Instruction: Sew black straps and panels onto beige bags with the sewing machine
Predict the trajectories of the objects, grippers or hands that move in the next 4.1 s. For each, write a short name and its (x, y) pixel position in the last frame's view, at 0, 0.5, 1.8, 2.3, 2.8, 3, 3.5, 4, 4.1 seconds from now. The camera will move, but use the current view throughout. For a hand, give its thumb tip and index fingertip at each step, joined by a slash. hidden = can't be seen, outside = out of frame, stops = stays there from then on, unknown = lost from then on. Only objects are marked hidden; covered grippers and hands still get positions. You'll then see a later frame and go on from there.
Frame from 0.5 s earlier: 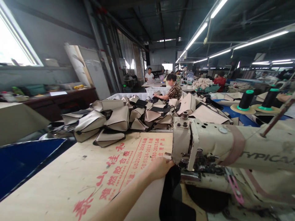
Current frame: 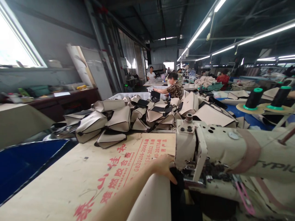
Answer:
beige bag with black panel and buckle strap: (159, 200) (126, 201) hidden outside outside outside (164, 220) (166, 220) (167, 220)
left hand: (174, 185)/(177, 169) (133, 203)/(148, 191) unknown

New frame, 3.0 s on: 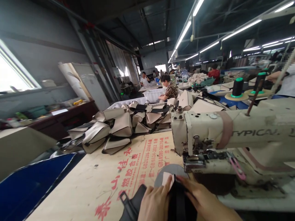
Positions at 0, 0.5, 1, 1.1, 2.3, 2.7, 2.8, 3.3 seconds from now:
beige bag with black panel and buckle strap: (166, 203) (172, 194) (173, 193) (174, 192) (178, 199) stops
left hand: (162, 198)/(171, 178) (171, 191)/(176, 178) (172, 189)/(180, 186) (172, 189)/(179, 187) (180, 194)/(180, 196) (178, 186)/(184, 185) (178, 185)/(183, 185) (179, 178)/(184, 180)
right hand: (188, 193)/(177, 177) (191, 189)/(180, 181) (187, 189)/(178, 184) (186, 188)/(180, 184) unknown

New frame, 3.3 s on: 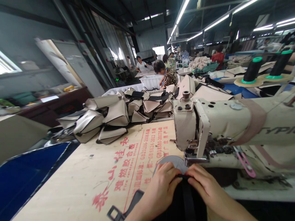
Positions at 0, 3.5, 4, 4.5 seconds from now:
beige bag with black panel and buckle strap: (177, 201) (144, 157) (144, 152) (144, 154)
left hand: (179, 177)/(184, 178) (179, 154)/(180, 155) unknown

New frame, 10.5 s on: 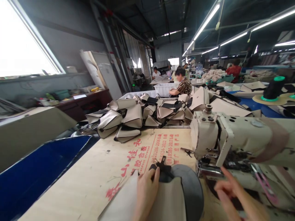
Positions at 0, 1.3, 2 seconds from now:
beige bag with black panel and buckle strap: (150, 198) (144, 194) (166, 168)
left hand: (157, 169)/(158, 181) (174, 184)/(175, 184) (186, 152)/(186, 149)
right hand: (222, 191)/(222, 172) (215, 186)/(208, 174) (197, 157)/(201, 161)

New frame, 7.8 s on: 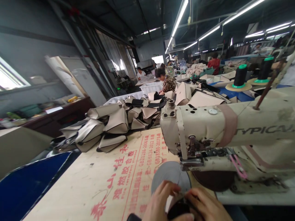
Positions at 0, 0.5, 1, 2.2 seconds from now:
beige bag with black panel: (177, 210) (180, 219) (178, 216) (179, 219)
left hand: (187, 213)/(181, 195) (184, 208)/(179, 198) (182, 215)/(181, 196) (176, 205)/(185, 192)
right hand: (191, 209)/(184, 199) (188, 200)/(181, 196) (185, 203)/(184, 203) (188, 195)/(185, 195)

